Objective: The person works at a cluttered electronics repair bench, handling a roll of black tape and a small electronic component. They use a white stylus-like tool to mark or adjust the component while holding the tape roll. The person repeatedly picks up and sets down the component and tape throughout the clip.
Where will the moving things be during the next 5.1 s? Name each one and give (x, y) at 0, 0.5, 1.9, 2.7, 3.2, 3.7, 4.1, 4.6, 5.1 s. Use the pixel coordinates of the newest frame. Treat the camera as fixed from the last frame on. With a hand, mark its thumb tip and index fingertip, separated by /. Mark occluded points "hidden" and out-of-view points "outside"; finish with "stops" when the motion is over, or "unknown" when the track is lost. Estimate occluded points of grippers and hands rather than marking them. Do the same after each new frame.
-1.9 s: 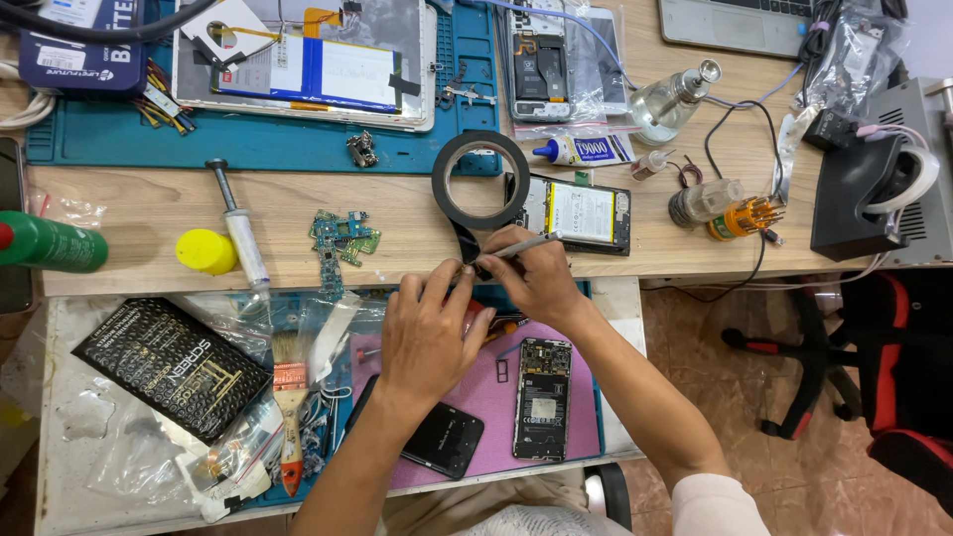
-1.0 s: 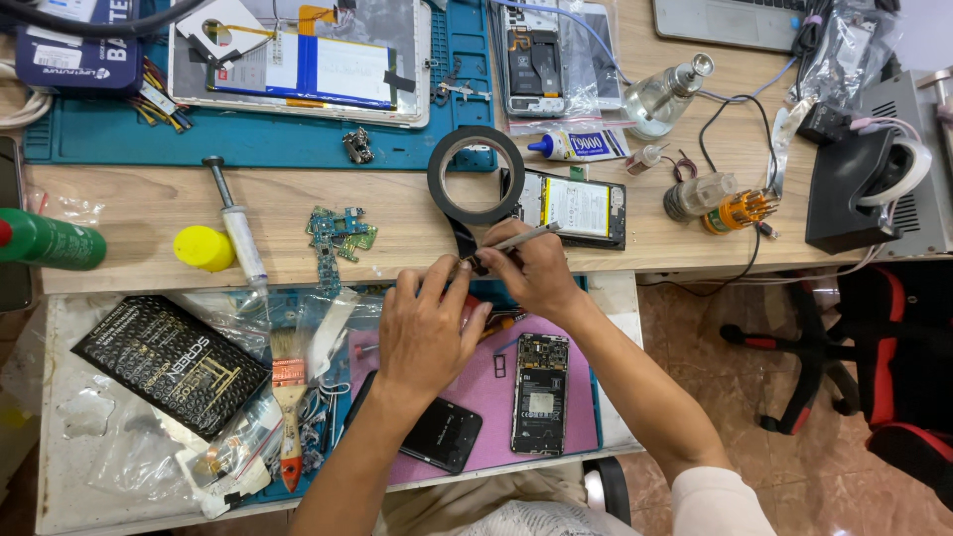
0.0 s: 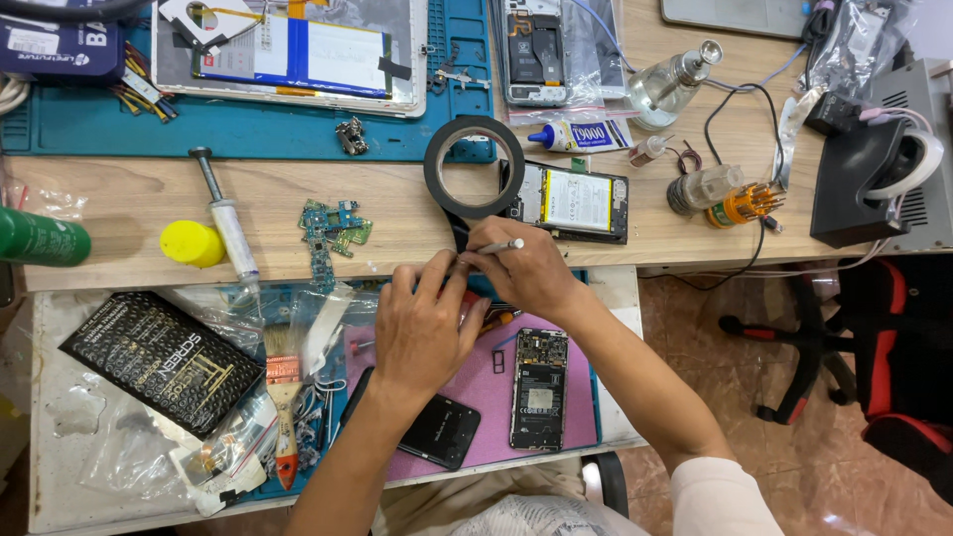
white pen-like craft knife: (494, 249) (517, 241) (495, 249) (513, 239) (517, 237) (514, 237) (492, 243) (553, 247) (520, 300)
left hand: (483, 301)/(468, 264) (483, 302)/(466, 263) (483, 303)/(467, 264) (484, 303)/(467, 267) (485, 304)/(468, 265) (484, 302)/(468, 263) (482, 299)/(468, 264) (476, 299)/(468, 266) (472, 281)/(476, 264)
right hand: (463, 250)/(470, 250) (477, 247)/(482, 244) (463, 250)/(473, 251) (478, 244)/(481, 242) (481, 245)/(485, 243) (479, 243)/(483, 242) (465, 247)/(474, 248) (508, 241)/(504, 236) (497, 280)/(500, 265)

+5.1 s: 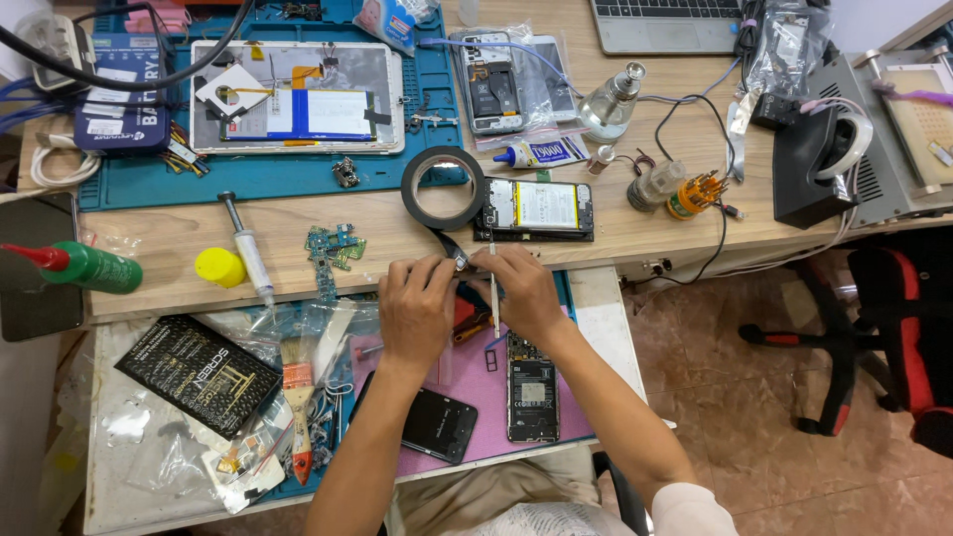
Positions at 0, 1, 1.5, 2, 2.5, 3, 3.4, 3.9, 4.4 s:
roll of black tape: (444, 188) (447, 206) (448, 211) (448, 213) (445, 212) (441, 214) (462, 284) (469, 359) (475, 353)
white pen-like craft knife: (494, 290) (514, 273) (518, 270) (519, 278) (523, 277) (508, 257) (533, 283) (501, 315) (507, 306)
left hand: (453, 280)/(453, 263) (472, 267)/(469, 270) (473, 259)/(467, 267) (467, 255)/(466, 264) (470, 250)/(473, 253) (439, 276)/(432, 216) (485, 325)/(466, 295) (478, 372)/(439, 329) (463, 310)/(465, 305)
right hand: (473, 275)/(472, 260) (482, 269)/(487, 252) (483, 263)/(495, 248) (482, 259)/(497, 247) (485, 258)/(501, 241) (474, 241)/(483, 212) (487, 266)/(499, 232) (474, 329)/(471, 293) (475, 312)/(477, 280)

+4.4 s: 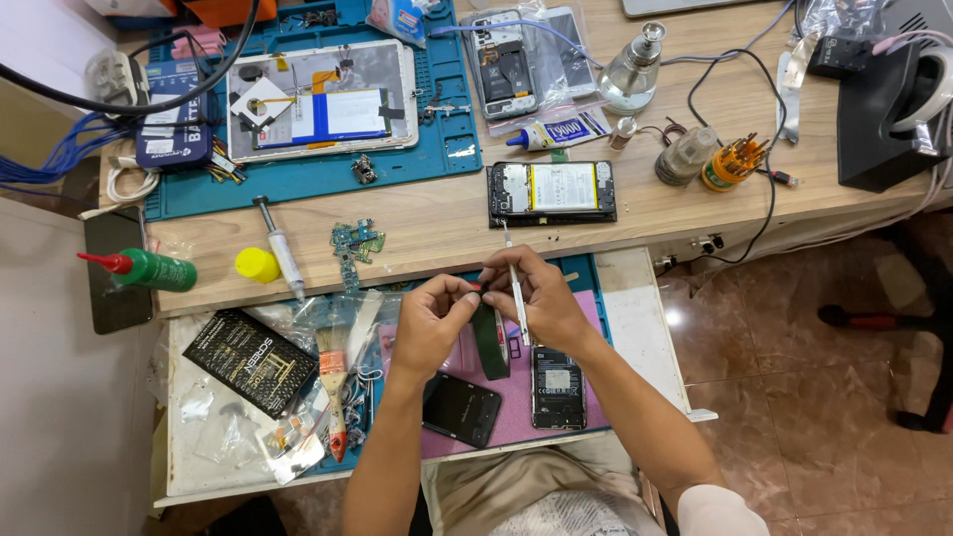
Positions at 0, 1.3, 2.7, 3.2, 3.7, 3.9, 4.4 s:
roll of black tape: (490, 339) (487, 292) stops
white pen-like craft knife: (517, 292) (537, 313) (535, 318) stops
left hand: (474, 297)/(476, 292) (476, 280)/(478, 282) stops
right hand: (485, 298)/(486, 267) (491, 287)/(491, 286) (494, 289)/(491, 292) (492, 288)/(487, 287) (494, 289)/(491, 293) stops

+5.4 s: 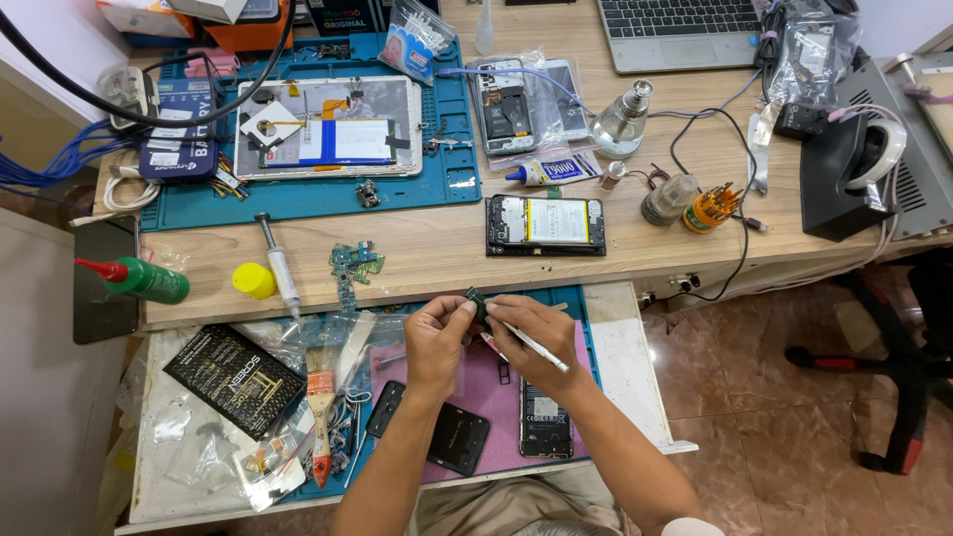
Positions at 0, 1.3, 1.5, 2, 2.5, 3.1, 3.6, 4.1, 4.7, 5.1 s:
roll of black tape: (481, 317) (480, 326) (482, 324) (489, 335) (512, 338) (495, 335) (487, 328) stops
white pen-like craft knife: (530, 342) (521, 361) (512, 369) (529, 375) (586, 376) (551, 368) (544, 393) (544, 395) (541, 404) (539, 402)
small electronic component: hidden (476, 329) (473, 340) (495, 353) (504, 339) hidden hidden hidden hidden hidden
left hand: (475, 304)/(479, 305) (450, 316)/(472, 335) (463, 325)/(470, 333) (490, 352)/(491, 356) (498, 341)/(499, 341) (486, 338)/(483, 333) (476, 336)/(473, 338) stops
right hand: (491, 314)/(487, 313) (490, 325)/(487, 327) (484, 336)/(480, 344) (505, 350)/(500, 355) (574, 363)/(565, 327) (536, 357)/(530, 331) (500, 366)/(501, 358) (501, 363)/(511, 363) stops

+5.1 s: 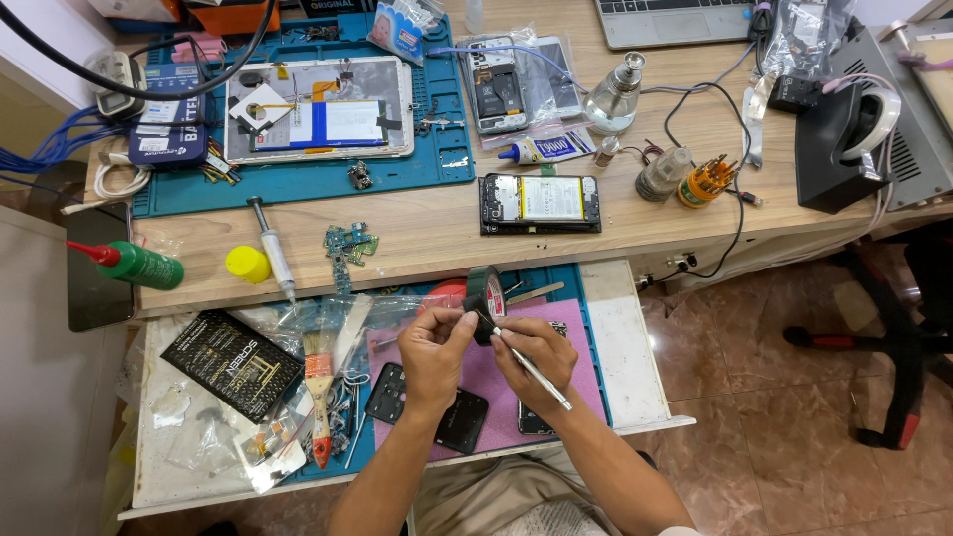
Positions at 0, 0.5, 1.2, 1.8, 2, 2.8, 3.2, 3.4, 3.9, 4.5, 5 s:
white pen-like craft knife: (535, 372) (533, 372) (531, 367) (535, 320) (537, 330) (532, 313) (537, 316) (535, 318) (538, 316) (530, 314) (541, 311)
left hand: (476, 313)/(472, 314) (475, 317)/(471, 317) (483, 323)/(478, 321) (475, 316)/(469, 314) (473, 312)/(469, 314) (475, 316)/(471, 317) (477, 318)/(471, 319) (482, 323)/(471, 312) (484, 325)/(457, 302) stops
right hand: (491, 335)/(501, 338) (490, 336)/(497, 337) (487, 332)/(494, 334) (494, 315)/(502, 304) (487, 324)/(506, 304) (492, 322)/(499, 308) (498, 321)/(501, 304) (498, 319)/(506, 306) (497, 319)/(510, 310) (497, 323)/(503, 311) (504, 315)/(499, 303)

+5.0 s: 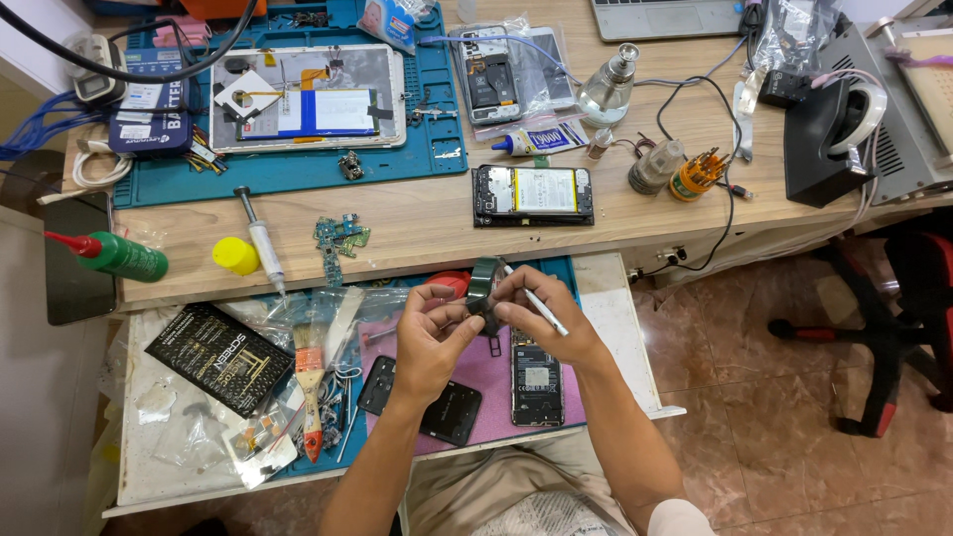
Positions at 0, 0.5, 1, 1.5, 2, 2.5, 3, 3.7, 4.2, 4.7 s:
roll of black tape: (485, 293) (487, 294) (486, 295) (485, 295) (474, 292) (476, 288) (477, 291) (486, 337) (463, 304) (469, 230)
white pen-like craft knife: (538, 302) (531, 308) (530, 309) (530, 305) (529, 303) (532, 310) (543, 307) (514, 308) (495, 328) (490, 278)
small electronic component: hidden hidden hidden hidden (474, 317) (476, 310) (471, 309) (452, 317) (412, 284) (381, 248)
left hand: (478, 319)/(450, 292) (483, 331)/(457, 295) (481, 336)/(459, 298) (480, 336)/(459, 297) (470, 332)/(450, 284) (474, 327)/(449, 285) (468, 327)/(447, 278) (447, 327)/(442, 306) (408, 292)/(409, 280) (381, 259)/(387, 255)
right hand: (500, 306)/(495, 294) (498, 319)/(500, 304) (496, 321)/(495, 306) (494, 319)/(493, 300) (488, 317)/(491, 296) (492, 322)/(502, 303) (500, 314)/(498, 299) (479, 305)/(466, 296) (446, 367)/(467, 319) (479, 267)/(465, 270)

